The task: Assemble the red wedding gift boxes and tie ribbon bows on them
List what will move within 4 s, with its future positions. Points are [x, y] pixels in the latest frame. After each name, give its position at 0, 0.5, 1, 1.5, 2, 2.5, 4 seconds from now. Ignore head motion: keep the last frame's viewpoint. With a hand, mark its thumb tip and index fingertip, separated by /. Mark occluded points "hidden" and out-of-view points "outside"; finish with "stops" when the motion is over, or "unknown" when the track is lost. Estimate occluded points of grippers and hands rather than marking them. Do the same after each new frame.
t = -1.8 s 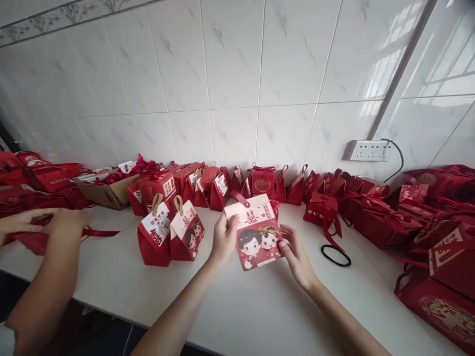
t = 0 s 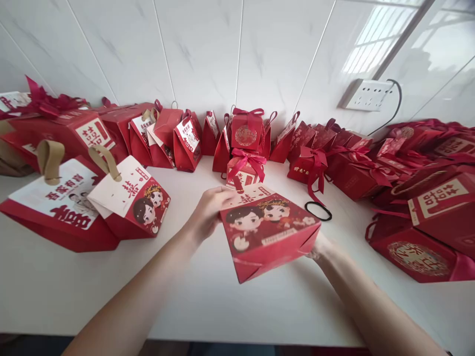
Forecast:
red cartoon couple gift box with red loop: [267, 229] [271, 228] [270, 235] [278, 195] [264, 212] [259, 213] [266, 209]
left hand: [245, 194]/[236, 200] [246, 197]/[238, 201] [247, 195]/[243, 194] [238, 185]/[238, 169] [266, 210]/[248, 183] [234, 184]/[245, 185] [249, 200]/[245, 177]

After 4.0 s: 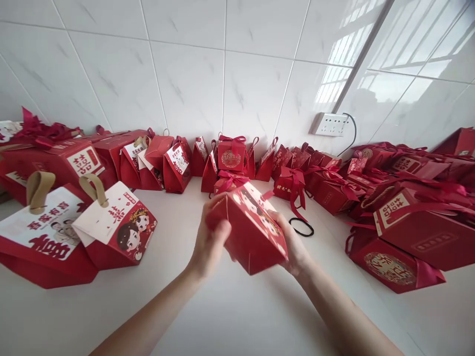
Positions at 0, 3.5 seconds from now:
red cartoon couple gift box with gold loop: [117, 226] outside
left hand: [230, 220]/[229, 198] [261, 343]/[260, 298]

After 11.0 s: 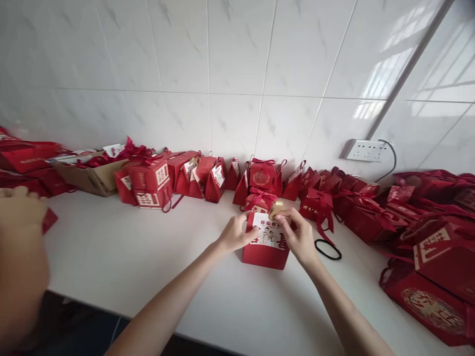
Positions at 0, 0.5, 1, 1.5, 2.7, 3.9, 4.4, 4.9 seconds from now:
red gift box with white flap and gold loop: [266, 240] [265, 243] [272, 250] [273, 252] [273, 253] [272, 253] [267, 246] [283, 232]
left hand: [260, 226]/[262, 220] [261, 222]/[264, 220] [271, 233]/[283, 227] [271, 233]/[283, 227] [274, 233]/[282, 223] [273, 231]/[271, 234] [254, 214]/[254, 215] [273, 238]/[266, 205]
right hand: [276, 215]/[275, 220] [275, 222]/[272, 229] [282, 232]/[279, 236] [282, 234]/[279, 237] [282, 231]/[280, 238] [281, 232]/[282, 240] [276, 245]/[273, 227] [285, 225]/[278, 228]

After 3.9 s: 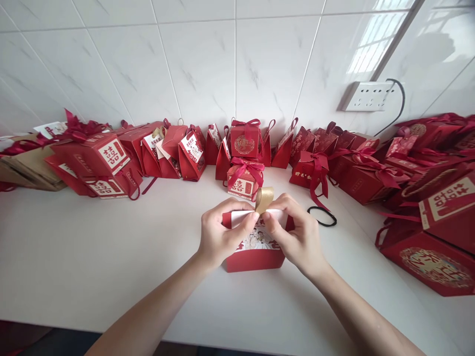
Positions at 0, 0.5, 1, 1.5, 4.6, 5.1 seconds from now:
red gift box with white flap and gold loop: [254, 240] [249, 230] [270, 209] [286, 207] hidden hidden
left hand: [254, 211]/[253, 215] [229, 192]/[231, 193] [254, 221]/[243, 179] [267, 245]/[271, 231] unknown
right hand: [265, 212]/[267, 222] [260, 227]/[257, 204] [271, 200]/[264, 204] [290, 188]/[269, 196] unknown

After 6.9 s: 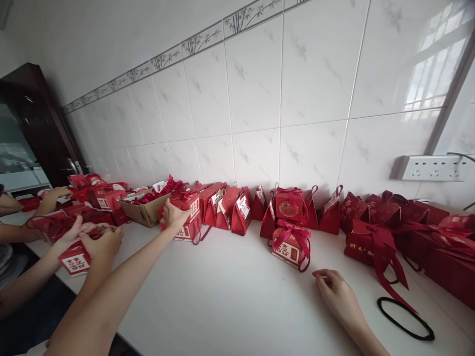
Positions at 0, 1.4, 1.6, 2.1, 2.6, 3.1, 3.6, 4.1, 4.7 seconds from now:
red hexagonal gift box with ribbon bow: [186, 206] [330, 321] [330, 321] [318, 325] [309, 307] [306, 300] [306, 298] [304, 297] [303, 280]
left hand: [191, 208]/[168, 196] [270, 252]/[280, 267] [294, 269]/[294, 268] [298, 278]/[292, 282] [286, 266]/[280, 279] [280, 264]/[283, 272] [277, 265]/[282, 267] [282, 261]/[281, 270] [313, 309]/[314, 315]
right hand: [317, 276]/[312, 280] [347, 262]/[343, 264] [344, 263]/[366, 300] [326, 278]/[356, 312] [330, 277]/[347, 300] [330, 276]/[343, 297] [329, 276]/[349, 299] [327, 303]/[321, 261] [308, 306]/[325, 261]

